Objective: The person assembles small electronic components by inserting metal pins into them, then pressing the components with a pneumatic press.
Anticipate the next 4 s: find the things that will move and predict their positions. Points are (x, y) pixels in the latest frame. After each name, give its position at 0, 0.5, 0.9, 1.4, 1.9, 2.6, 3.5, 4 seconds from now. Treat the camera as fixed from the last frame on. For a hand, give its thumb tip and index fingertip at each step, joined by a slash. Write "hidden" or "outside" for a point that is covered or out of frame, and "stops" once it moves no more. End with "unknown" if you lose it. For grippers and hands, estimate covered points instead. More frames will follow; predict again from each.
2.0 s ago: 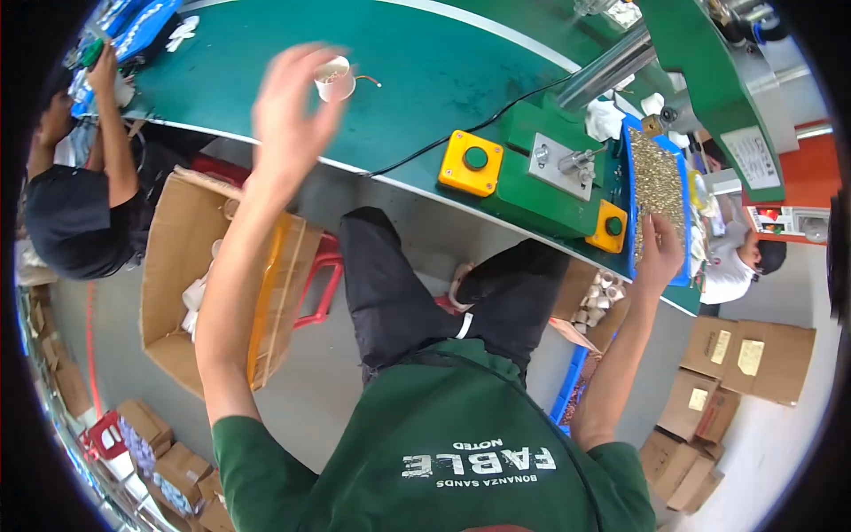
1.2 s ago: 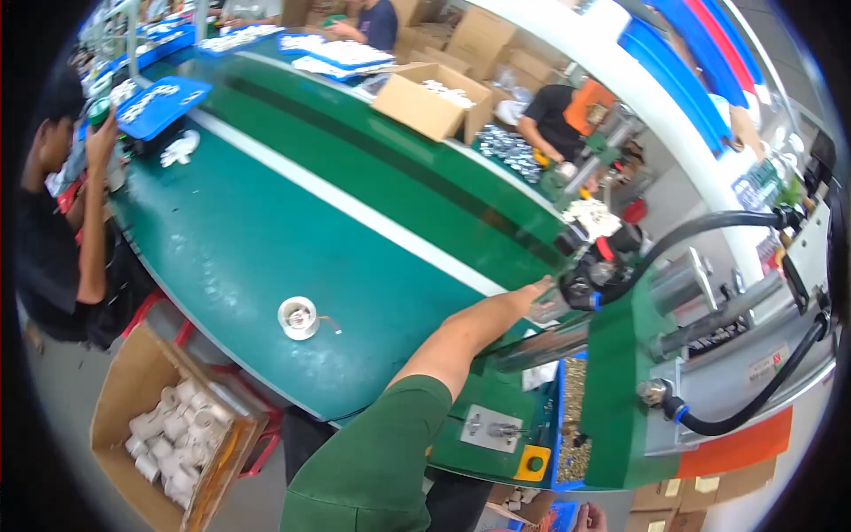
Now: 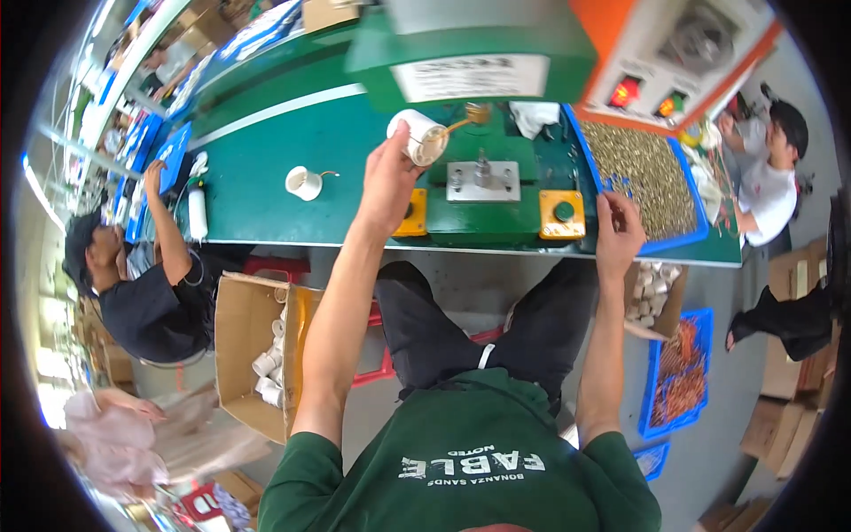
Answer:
white lamp socket with wire: (419, 137) (464, 136) (458, 135) (472, 138) (475, 149) (474, 158) stops
left hand: (398, 125)/(423, 124) (433, 115)/(447, 116) (435, 108)/(438, 111) (469, 133)/(433, 109) (492, 170)/(460, 134) (421, 233)/(407, 224) (421, 226)/(386, 205) (420, 223)/(384, 202)
right hand: (601, 201)/(604, 195) (593, 199)/(598, 194) (592, 199)/(597, 194) (592, 197)/(596, 194) (591, 201)/(595, 197) (569, 228)/(565, 219) (557, 177)/(554, 167) (496, 156)/(507, 151)

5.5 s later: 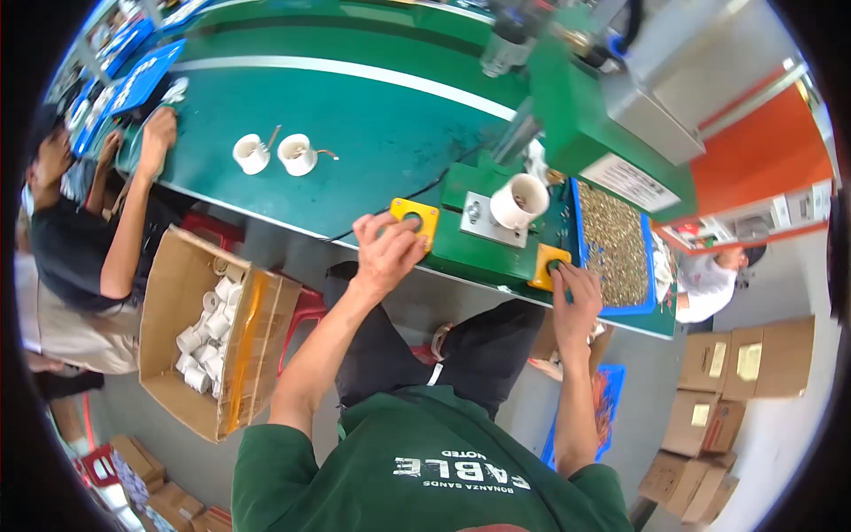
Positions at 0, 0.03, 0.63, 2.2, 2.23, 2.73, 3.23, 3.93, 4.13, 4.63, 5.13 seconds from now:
white lamp socket with wire: hidden hidden hidden hidden hidden hidden (375, 76) (489, 149) (491, 151) (492, 161) (501, 182)
left hand: (422, 240)/(417, 236) (418, 239)/(412, 237) (472, 237)/(463, 194) (497, 79)/(514, 60) (497, 73)/(515, 54) (587, 166)/(602, 159) (369, 81)/(374, 71) (495, 135)/(486, 123) (495, 139)/(490, 125) (499, 184)/(499, 144) (509, 213)/(514, 174)
right hand: (559, 274)/(566, 268) (555, 277)/(561, 271) (562, 275)/(565, 268) (588, 280)/(592, 273) (588, 282)/(592, 276) (595, 336)/(598, 330) (589, 304)/(595, 299) (571, 312)/(576, 306) (569, 312)/(572, 306) (566, 304)/(570, 298) (566, 287)/(571, 273)

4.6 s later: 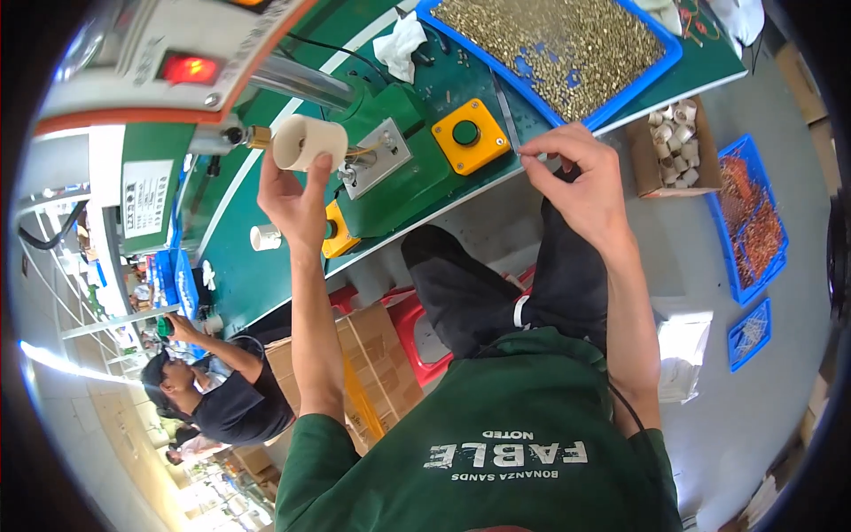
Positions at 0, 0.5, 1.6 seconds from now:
white lamp socket with wire: (308, 144) (357, 128) (417, 122)
left hand: (326, 153)/(294, 130) (373, 151)/(334, 125) (389, 233)/(347, 234)
right hand: (534, 164)/(531, 152) (517, 143)/(504, 124) (508, 124)/(494, 114)

